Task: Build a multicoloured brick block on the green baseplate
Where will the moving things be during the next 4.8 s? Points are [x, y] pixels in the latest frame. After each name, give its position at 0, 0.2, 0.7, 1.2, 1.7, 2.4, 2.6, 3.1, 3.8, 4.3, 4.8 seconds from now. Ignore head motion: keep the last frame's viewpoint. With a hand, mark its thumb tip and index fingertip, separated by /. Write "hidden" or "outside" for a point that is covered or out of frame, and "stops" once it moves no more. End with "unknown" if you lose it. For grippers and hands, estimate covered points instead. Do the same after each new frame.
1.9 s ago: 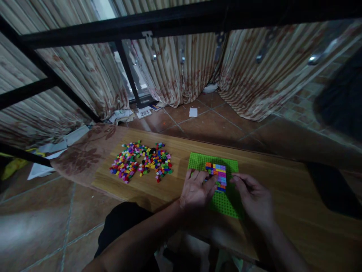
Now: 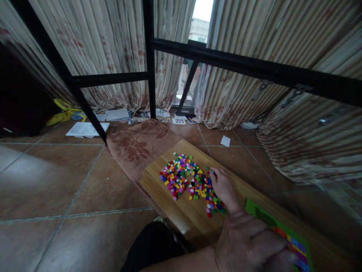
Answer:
small lime green brick: hidden hidden [192, 158] [212, 165] [300, 239] [284, 239] [283, 241] [276, 232] [282, 234] stops
left hand: [302, 263]/[283, 254] [308, 267]/[286, 257] [298, 244]/[278, 245] [245, 199]/[251, 201] [301, 247]/[301, 237] [292, 246]/[283, 237] [289, 246]/[281, 238] [279, 237]/[277, 232] [283, 239]/[282, 232] [284, 242]/[282, 230] [282, 236]/[283, 230]
right hand: [213, 173]/[209, 169] [208, 173]/[203, 171] [194, 158]/[191, 155] [211, 168]/[209, 164] [299, 246]/[291, 231] outside/[338, 264] outside/[340, 266] outside/[332, 264] outside/[333, 265] outside/[331, 264] outside/[327, 262]

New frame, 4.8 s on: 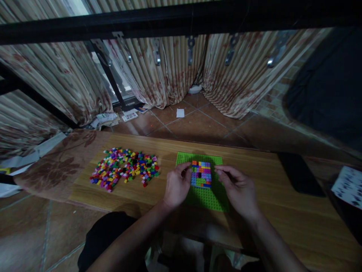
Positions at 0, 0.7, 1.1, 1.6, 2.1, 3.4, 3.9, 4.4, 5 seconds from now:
small lavender brick: hidden hidden hidden hidden hidden hidden [171, 185] [197, 191] [195, 182]
left hand: [190, 170]/[193, 164] [195, 169]/[193, 163] [195, 169]/[193, 164] [147, 148]/[151, 147] [79, 151]/[86, 150] [89, 153]/[96, 152] [170, 185]/[173, 183] [199, 193]/[199, 192] [197, 181]/[198, 177]
right hand: [218, 171]/[214, 169] [213, 175]/[209, 169] [216, 174]/[210, 170] [210, 182]/[207, 175] [150, 182]/[149, 175] [138, 180]/[140, 179] [172, 191]/[171, 185] [200, 197]/[195, 191] [195, 185]/[192, 181]

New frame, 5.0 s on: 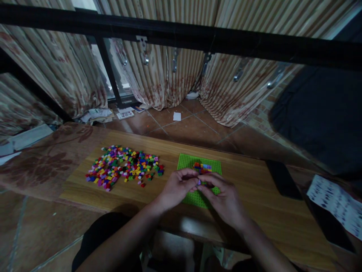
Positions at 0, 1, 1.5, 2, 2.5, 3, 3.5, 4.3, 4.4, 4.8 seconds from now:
left hand: [203, 181]/[202, 178] [195, 174]/[201, 164] [194, 178]/[200, 165] [193, 178]/[201, 168] [192, 180]/[201, 168] [164, 154]/[165, 145] [85, 143]/[93, 141] [46, 153]/[55, 150] [47, 153]/[55, 150] [54, 154]/[57, 150]
right hand: [200, 186]/[196, 181] [200, 167]/[200, 164] [202, 166]/[200, 163] [204, 159]/[198, 165] [207, 157]/[201, 163] [197, 207]/[190, 208] [154, 197]/[151, 196] [133, 183]/[131, 181] [131, 183]/[131, 181] [127, 179]/[127, 176]

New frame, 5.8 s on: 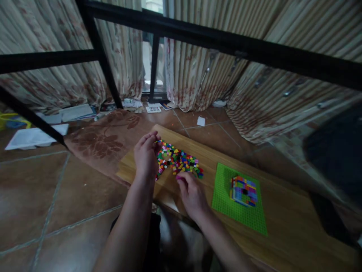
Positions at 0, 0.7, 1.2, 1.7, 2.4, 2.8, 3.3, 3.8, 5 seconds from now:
magenta brick: [178, 178] [269, 206] [261, 201] [258, 198] [257, 195] [255, 193] [255, 194] [256, 196] hidden
left hand: [157, 137]/[157, 134] [242, 193]/[245, 193] [248, 197]/[250, 194] [250, 198]/[248, 196] [251, 198]/[248, 195] [251, 196]/[247, 197] [249, 196]/[245, 196] [245, 185]/[244, 181] [190, 145]/[199, 148]
right hand: [180, 180]/[175, 179] [272, 211]/[265, 206] [265, 206]/[260, 201] [267, 203]/[262, 198] [264, 201]/[256, 198] [259, 205]/[253, 196] [258, 204]/[252, 195] [267, 202]/[264, 193] [237, 220]/[231, 211]

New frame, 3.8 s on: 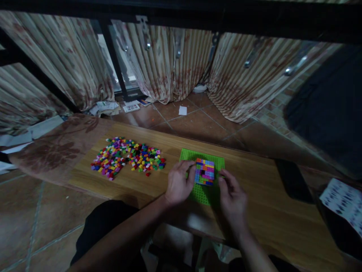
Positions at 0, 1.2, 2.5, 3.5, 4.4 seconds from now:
small blue brick: hidden hidden hidden [134, 165] [170, 173]
left hand: [196, 168]/[197, 165] [124, 139]/[140, 140] [51, 145]/[60, 142] [64, 142]/[70, 140] [168, 176]/[173, 176]
right hand: [221, 181]/[220, 172] [184, 205]/[184, 197] [143, 165]/[143, 159] [132, 164]/[136, 166] [170, 179]/[170, 182]

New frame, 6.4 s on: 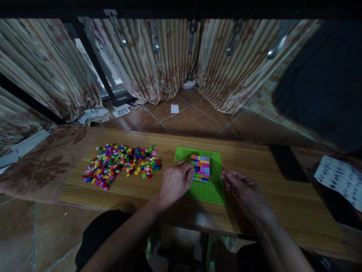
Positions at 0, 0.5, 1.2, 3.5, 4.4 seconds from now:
left hand: [193, 170]/[195, 171] [196, 165]/[191, 159] [197, 165]/[191, 161] [157, 165]/[167, 160] [185, 168]/[188, 166]
right hand: [227, 174]/[224, 174] [225, 175]/[221, 176] [215, 175]/[211, 173] unknown

